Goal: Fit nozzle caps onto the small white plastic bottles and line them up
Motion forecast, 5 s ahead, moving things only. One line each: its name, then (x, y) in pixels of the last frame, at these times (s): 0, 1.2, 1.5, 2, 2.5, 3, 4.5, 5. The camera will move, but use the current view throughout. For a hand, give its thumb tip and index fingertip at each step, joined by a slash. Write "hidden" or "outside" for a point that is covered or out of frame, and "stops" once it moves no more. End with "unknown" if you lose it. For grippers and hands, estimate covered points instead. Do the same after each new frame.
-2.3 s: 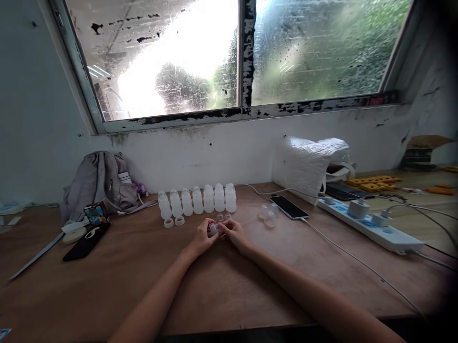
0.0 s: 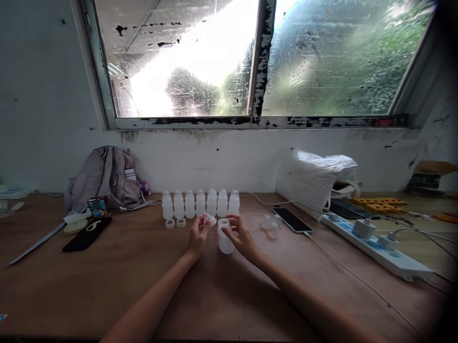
white collar with nozzle fitted: (210, 220) (221, 229) (221, 230) (222, 230) (229, 226) (231, 229) (232, 234) (233, 235)
small white plastic bottle: (225, 238) (221, 247) (221, 248) (222, 247) (226, 244) (219, 250) stops
left hand: (208, 221)/(209, 216) (223, 234)/(222, 222) (222, 234)/(222, 221) (225, 234)/(220, 219) (236, 251)/(230, 232) (219, 242)/(232, 252) (222, 247)/(233, 258) (222, 249)/(230, 259)
right hand: (224, 229)/(227, 218) (222, 245)/(221, 221) (222, 247)/(221, 222) (228, 239)/(221, 220) (232, 229)/(228, 223) (240, 232)/(228, 223) (237, 228)/(236, 231) (239, 227)/(242, 234)

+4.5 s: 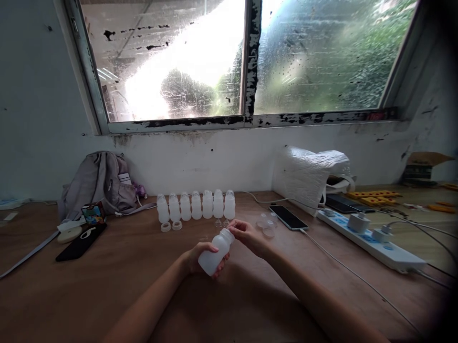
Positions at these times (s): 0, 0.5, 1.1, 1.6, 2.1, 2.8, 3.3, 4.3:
white collar with nozzle fitted: (226, 235) (227, 237) (223, 234) (232, 241) (233, 241) (220, 226) (225, 224) (231, 228)
small white plastic bottle: (214, 255) (213, 256) (213, 253) (226, 264) (227, 266) (211, 231) (215, 231) (217, 233)
clear dome cap: (262, 221) (262, 221) (262, 221) (262, 221) (262, 221) (262, 220) (244, 212) (237, 225)
left hand: (216, 249)/(227, 260) (216, 251)/(225, 261) (219, 252)/(226, 254) (235, 269)/(237, 259) (237, 268)/(239, 262) (214, 240)/(210, 225) (217, 239)/(213, 223) (216, 233)/(214, 229)
right hand: (231, 229)/(230, 232) (232, 228)/(236, 235) (229, 231)/(219, 225) (226, 236)/(221, 236) (225, 238)/(221, 232) (266, 214)/(266, 213) (252, 209)/(249, 210) (239, 218)/(240, 224)

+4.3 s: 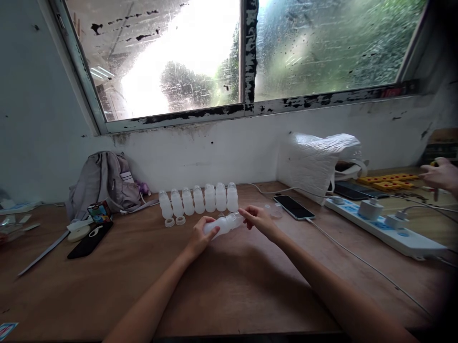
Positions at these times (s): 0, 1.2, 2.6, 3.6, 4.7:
white collar with nozzle fitted: (233, 221) (230, 221) (237, 230) (237, 238) (233, 219)
small white plastic bottle: (218, 227) (216, 226) (223, 234) (224, 241) (224, 229)
clear dome cap: (238, 218) (234, 219) (246, 229) (242, 238) (235, 216)
left hand: (218, 227)/(216, 223) (216, 227)/(213, 221) (226, 237)/(221, 228) (228, 245)/(223, 234) (221, 238)/(221, 224)
right hand: (240, 210)/(242, 217) (241, 216)/(235, 211) (241, 212)/(236, 221) (235, 221)/(235, 231) (240, 212)/(236, 213)

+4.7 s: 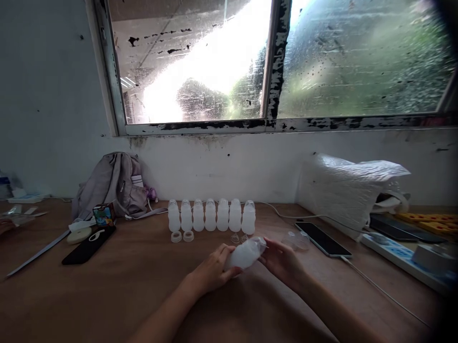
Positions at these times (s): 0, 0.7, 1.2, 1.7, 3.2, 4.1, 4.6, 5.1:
white collar with nozzle fitted: (256, 247) (245, 235) (269, 208) (265, 208) stops
small white plastic bottle: (243, 256) (242, 252) (266, 220) (263, 221) stops
clear dome cap: (260, 244) (246, 230) (270, 204) (266, 205) stops
white collar ring: (188, 236) (188, 236) hidden hidden (212, 233) (218, 252) (222, 251) (225, 253)
clear silicone nozzle: (244, 237) (244, 237) (244, 237) (244, 237) hidden (224, 254) stops
left hand: (241, 270)/(240, 250) (239, 280)/(234, 252) (205, 243)/(200, 232) (205, 243)/(198, 232) (213, 238)/(212, 228) (223, 259)/(222, 247) (221, 255)/(224, 244) (222, 250)/(224, 245)
right hand: (265, 239)/(260, 240) (242, 257)/(242, 245) (265, 222)/(270, 213) (259, 222)/(270, 209) (231, 260)/(221, 247) (228, 259)/(219, 252) (230, 257)/(222, 243) (232, 247)/(225, 242)

